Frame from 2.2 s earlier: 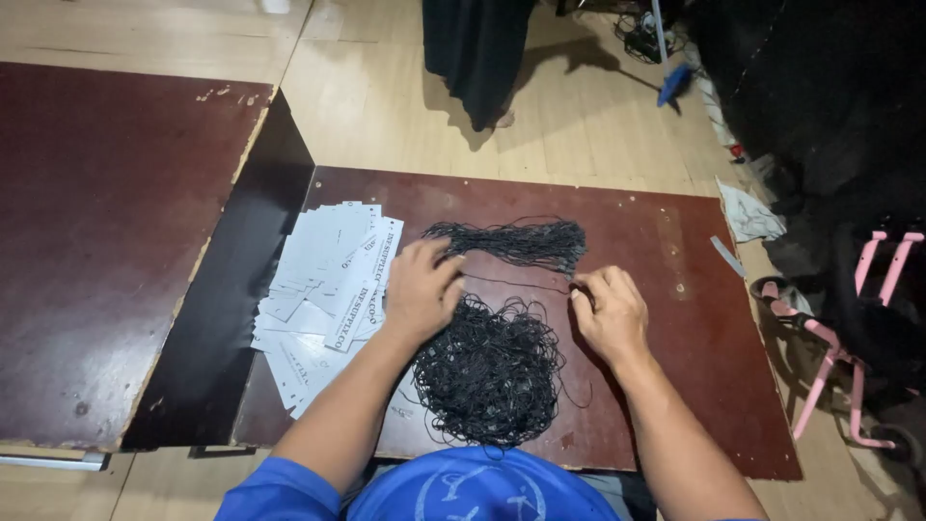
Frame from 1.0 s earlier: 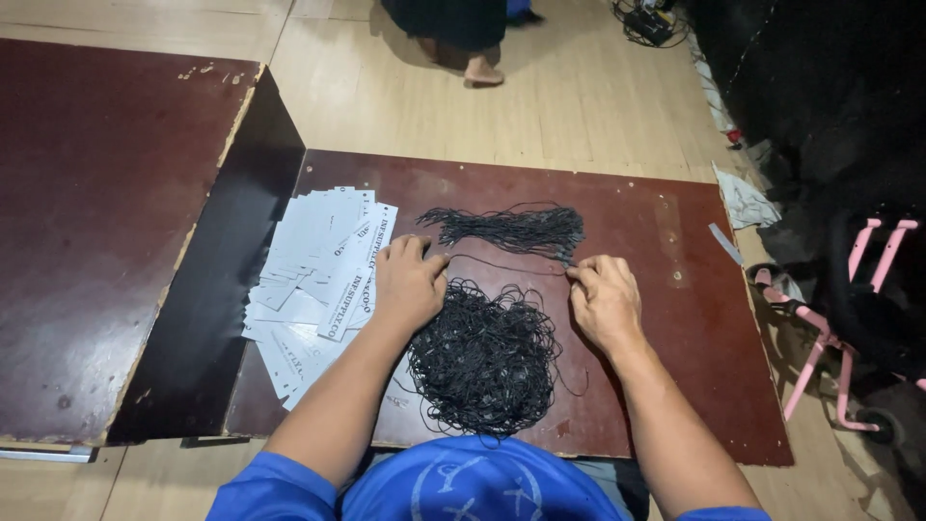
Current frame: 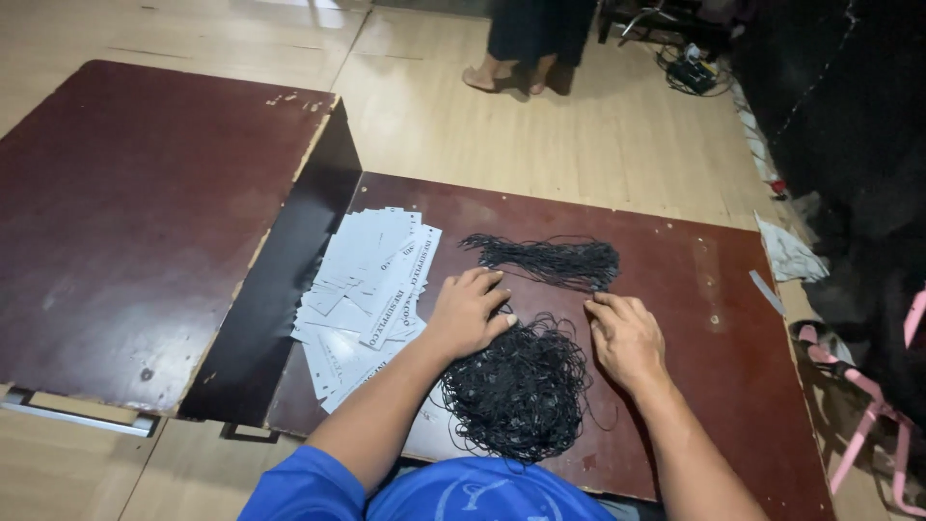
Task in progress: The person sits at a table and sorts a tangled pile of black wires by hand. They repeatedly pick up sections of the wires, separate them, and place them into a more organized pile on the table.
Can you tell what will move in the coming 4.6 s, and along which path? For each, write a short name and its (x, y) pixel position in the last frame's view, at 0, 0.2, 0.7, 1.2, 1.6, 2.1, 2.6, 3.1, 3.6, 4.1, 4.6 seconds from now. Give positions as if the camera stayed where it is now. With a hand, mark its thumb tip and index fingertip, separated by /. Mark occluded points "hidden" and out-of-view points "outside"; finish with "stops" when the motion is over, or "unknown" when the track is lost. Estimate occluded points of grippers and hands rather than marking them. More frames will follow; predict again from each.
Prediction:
left hand: (513, 319)/(508, 295) (504, 300)/(505, 285) (512, 314)/(505, 309) (492, 313)/(483, 310) (490, 312)/(487, 311) (493, 312)/(489, 310) (492, 312)/(489, 307) (506, 329)/(493, 307) (520, 313)/(517, 295) (484, 297)/(487, 294) (518, 311)/(521, 306)
right hand: (597, 322)/(588, 307) (582, 330)/(572, 318) (564, 348)/(565, 344) (557, 356)/(562, 351) (563, 352)/(566, 350) (561, 355)/(566, 354) (562, 355)/(565, 350) (551, 361)/(549, 327) (581, 331)/(578, 329) (568, 332)/(565, 332) (536, 334)/(547, 334)

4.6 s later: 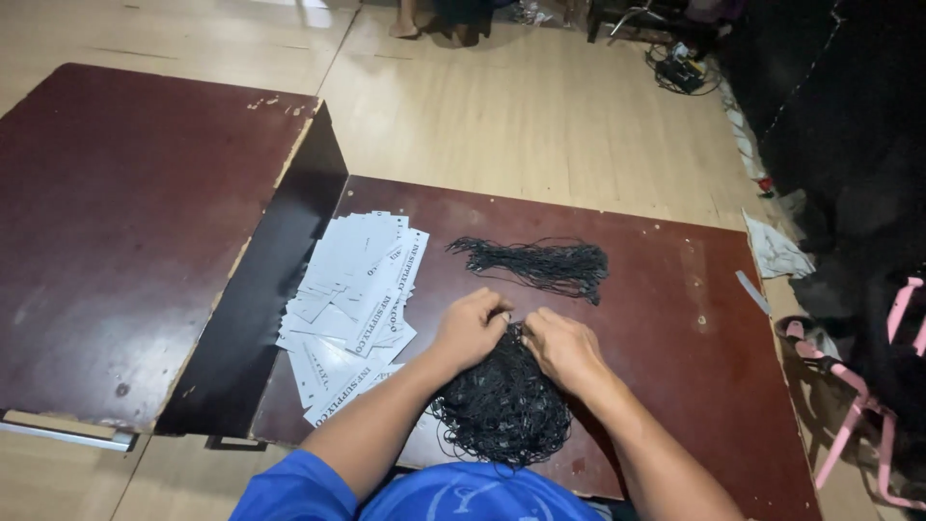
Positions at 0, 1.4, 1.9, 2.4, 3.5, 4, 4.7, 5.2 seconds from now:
single black wire strand: hidden hidden (549, 319) (560, 322) (531, 327) (530, 303) stops
left hand: (506, 315)/(510, 311) (499, 328)/(491, 327) (537, 338)/(537, 298) (521, 347)/(526, 355) (539, 352)/(531, 296) (483, 284)/(477, 284) (458, 282)/(459, 281) (468, 304)/(464, 301)
right hand: (524, 339)/(536, 338) (569, 321)/(559, 310) (571, 325)/(564, 312) (606, 305)/(599, 297) (548, 321)/(539, 319) (590, 300)/(587, 297) (610, 305)/(602, 297) (585, 325)/(584, 314)

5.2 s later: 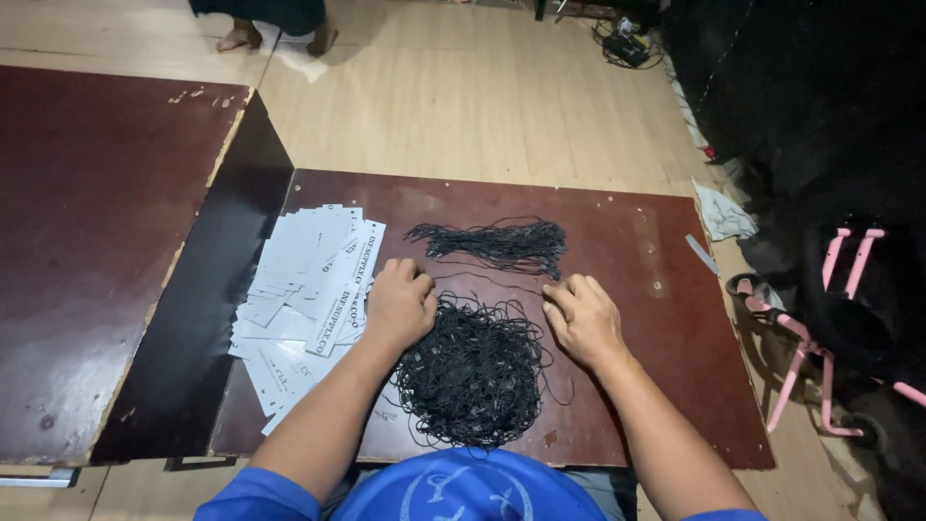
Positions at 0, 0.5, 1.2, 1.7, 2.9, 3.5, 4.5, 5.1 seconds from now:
left hand: (430, 294)/(426, 291) (426, 289)/(426, 280) (441, 289)/(435, 274) (445, 291)/(436, 271) (480, 337)/(471, 318) (435, 292)/(433, 288) (446, 300)/(440, 298) (409, 287)/(426, 275)
right hand: (547, 303)/(545, 293) (552, 302)/(551, 287) (551, 305)/(550, 293) (549, 304)/(550, 291) (531, 328)/(531, 319) (527, 329)/(519, 319) (538, 307)/(527, 298) (484, 310)/(473, 305)

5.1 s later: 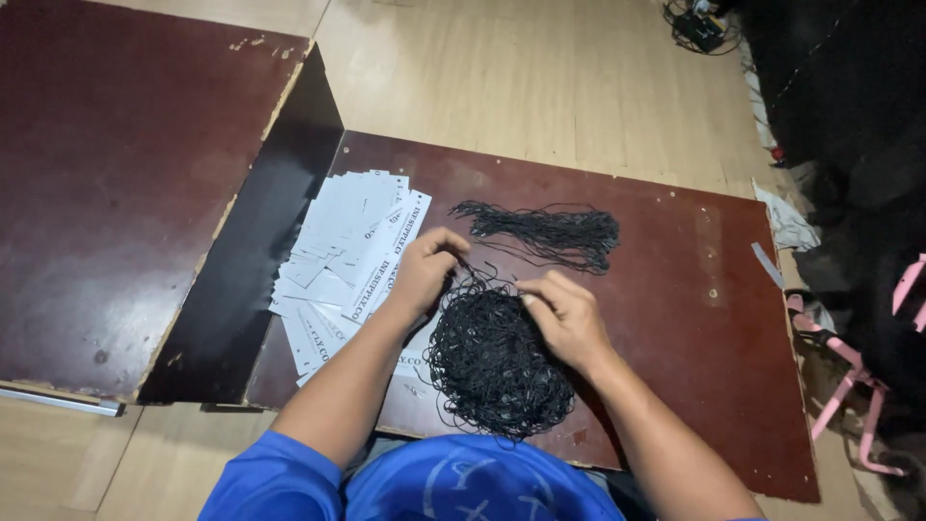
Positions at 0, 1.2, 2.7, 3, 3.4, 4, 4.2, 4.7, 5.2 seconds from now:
single black wire strand: hidden (537, 301) (532, 301) (531, 319) (526, 300) (549, 279) (533, 269) (529, 275) (524, 273)
left hand: (451, 263)/(470, 253) (511, 305)/(516, 308) (500, 310)/(496, 308) (551, 348)/(562, 302) (510, 310)/(505, 305) (494, 290)/(491, 302) (480, 261)/(479, 260) (485, 265)/(477, 261) (450, 256)/(463, 246)
right hand: (527, 297)/(516, 290) (559, 302)/(557, 290) (560, 304)/(558, 291) (534, 318)/(539, 325) (550, 301)/(556, 312) (611, 267)/(607, 265) (593, 279)/(594, 264) (576, 287)/(578, 280) (600, 288)/(589, 279)

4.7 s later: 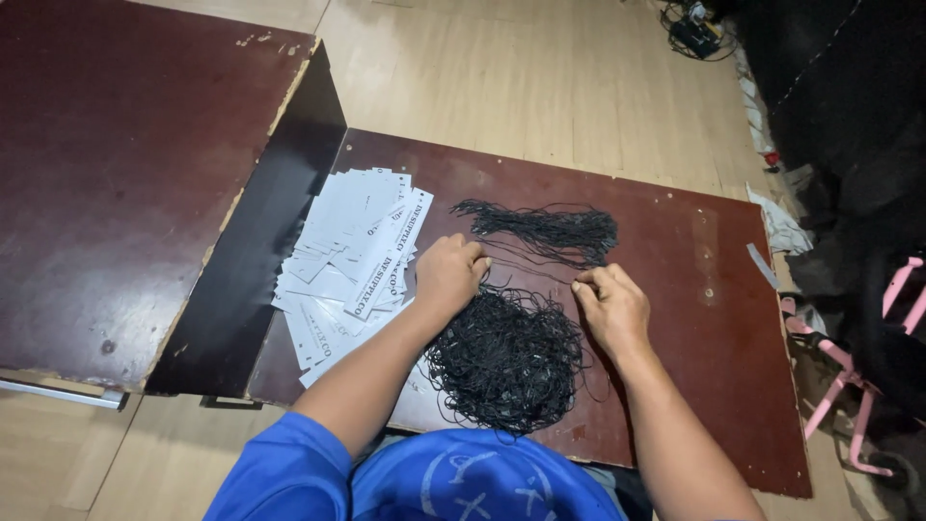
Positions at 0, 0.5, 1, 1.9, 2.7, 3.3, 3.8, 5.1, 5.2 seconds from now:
single black wire strand: (530, 274) (526, 272) (529, 270) (531, 270) (536, 253) hidden hidden hidden hidden
left hand: (486, 263)/(478, 260) (453, 253)/(465, 244) (473, 271)/(471, 266) (472, 274)/(476, 267) (488, 263)/(481, 236) (518, 272)/(517, 204) (509, 271)/(503, 209) (501, 212)/(490, 201) (491, 209)/(489, 191)
right hand: (576, 286)/(578, 279) (600, 287)/(590, 277) (587, 296)/(584, 287) (587, 296)/(585, 284) (584, 286)/(590, 265) (561, 247)/(575, 194) (565, 270)/(575, 214) (572, 241)/(580, 202) (580, 237)/(593, 200)

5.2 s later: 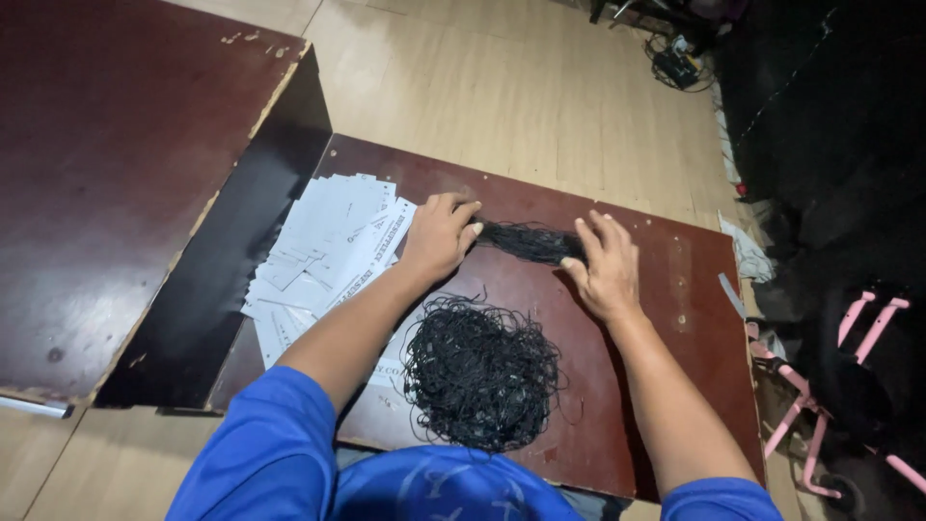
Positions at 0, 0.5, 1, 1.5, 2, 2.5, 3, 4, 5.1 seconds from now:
single black wire strand: hidden hidden hidden hidden hidden (512, 316) (508, 325) (525, 279) (521, 275)
left hand: (478, 225)/(477, 207) (496, 310)/(499, 306) (496, 309)/(497, 303) (472, 289)/(490, 273) (468, 306)/(471, 305) (472, 287)/(465, 284) (512, 317)/(527, 289) (465, 266)/(454, 263) (457, 274)/(460, 267)
right hand: (565, 257)/(579, 222) (528, 339)/(526, 336) (523, 325)/(522, 335) (529, 351)/(529, 342) (538, 330)/(538, 322) (544, 312)/(542, 308) (514, 327)/(516, 321) (591, 287)/(594, 284) (591, 302)/(581, 293)

